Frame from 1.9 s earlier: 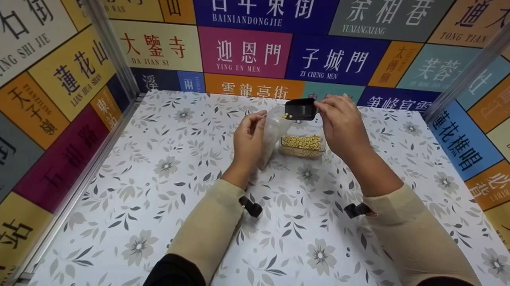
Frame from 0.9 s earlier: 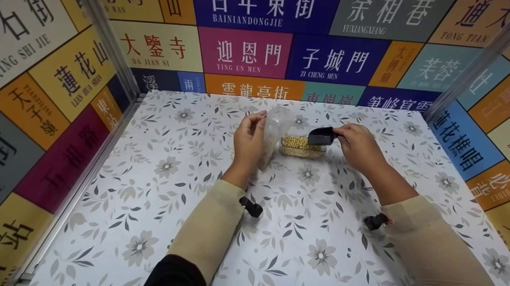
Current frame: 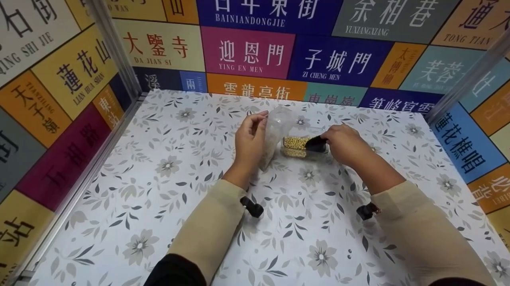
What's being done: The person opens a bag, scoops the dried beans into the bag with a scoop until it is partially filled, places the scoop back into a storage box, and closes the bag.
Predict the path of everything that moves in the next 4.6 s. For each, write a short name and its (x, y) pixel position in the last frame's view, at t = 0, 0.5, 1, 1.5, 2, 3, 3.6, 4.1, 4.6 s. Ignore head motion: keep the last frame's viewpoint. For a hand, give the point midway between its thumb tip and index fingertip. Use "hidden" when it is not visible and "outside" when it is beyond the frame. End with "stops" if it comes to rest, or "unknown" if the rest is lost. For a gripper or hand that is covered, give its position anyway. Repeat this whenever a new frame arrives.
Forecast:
black plastic scoop: (316, 145) (307, 143) (302, 143) (300, 142) (300, 141) (317, 107) (303, 108) (316, 107) (317, 125)
right hand: (330, 137) (320, 138) (317, 138) (317, 137) (320, 136) (339, 104) (324, 103) (337, 103) (335, 119)

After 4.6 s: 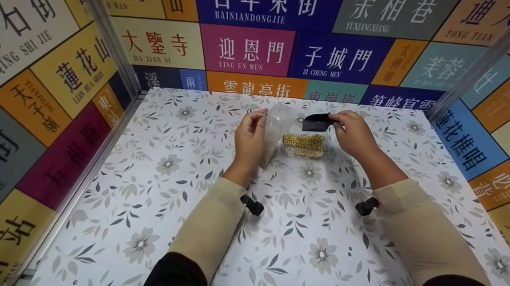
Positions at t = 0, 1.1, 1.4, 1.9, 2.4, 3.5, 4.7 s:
black plastic scoop: (318, 122) (319, 134) (319, 134) (316, 135) (311, 134) (300, 135) (310, 112)
right hand: (336, 117) (333, 127) (333, 128) (331, 128) (326, 127) (318, 129) (333, 108)

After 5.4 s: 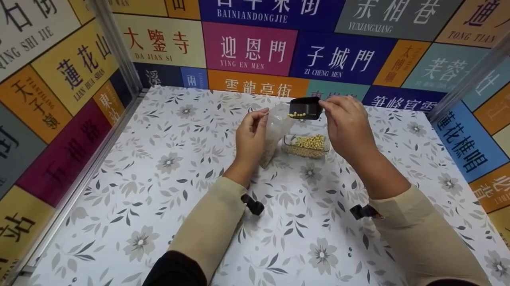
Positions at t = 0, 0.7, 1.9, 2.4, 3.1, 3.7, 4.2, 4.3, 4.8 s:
black plastic scoop: (306, 108) (321, 114) (319, 141) (315, 141) (301, 140) (301, 140) (305, 137) (308, 136) (319, 112)
right hand: (327, 102) (343, 112) (333, 133) (328, 133) (316, 135) (319, 136) (325, 134) (327, 132) (340, 111)

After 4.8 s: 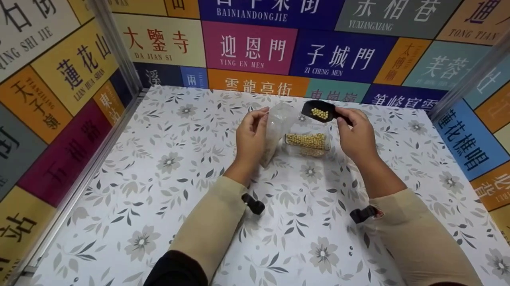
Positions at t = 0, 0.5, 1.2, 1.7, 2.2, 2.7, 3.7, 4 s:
black plastic scoop: (320, 110) (309, 104) (318, 104) (322, 124) (320, 132) (318, 133) (302, 135) (300, 135)
right hand: (341, 109) (331, 100) (340, 100) (341, 117) (336, 124) (333, 127) (318, 127) (317, 128)

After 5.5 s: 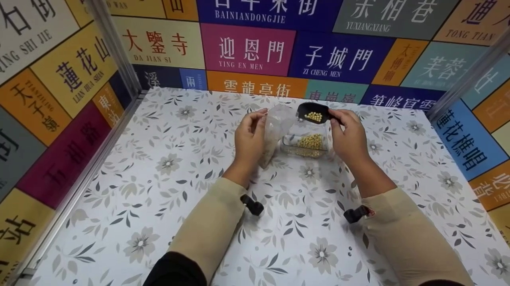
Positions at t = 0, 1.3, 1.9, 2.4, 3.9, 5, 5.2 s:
translucent plastic zip bag: (274, 133) (275, 133) (275, 133) (275, 133) (268, 141) (262, 142) (262, 142)
black plastic scoop: (314, 113) (316, 109) (305, 134) (301, 141) (325, 148) stops
left hand: (270, 114) (271, 114) (271, 114) (271, 115) (268, 119) (255, 112) (256, 112)
right hand: (335, 111) (338, 106) (326, 129) (321, 137) (282, 123) (281, 129) (280, 131)

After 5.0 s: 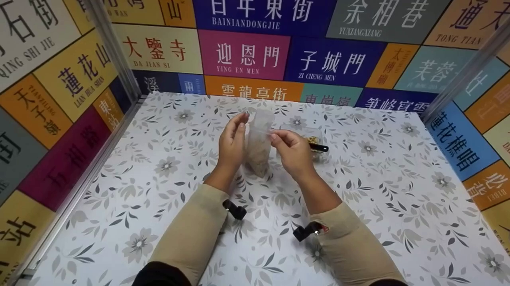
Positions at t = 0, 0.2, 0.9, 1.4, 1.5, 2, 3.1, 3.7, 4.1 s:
translucent plastic zip bag: (258, 144) (258, 144) (255, 149) (254, 151) stops
left hand: (250, 115) (252, 115) (251, 122) (251, 127) (252, 127) (254, 128) (244, 127) (244, 128) (251, 129)

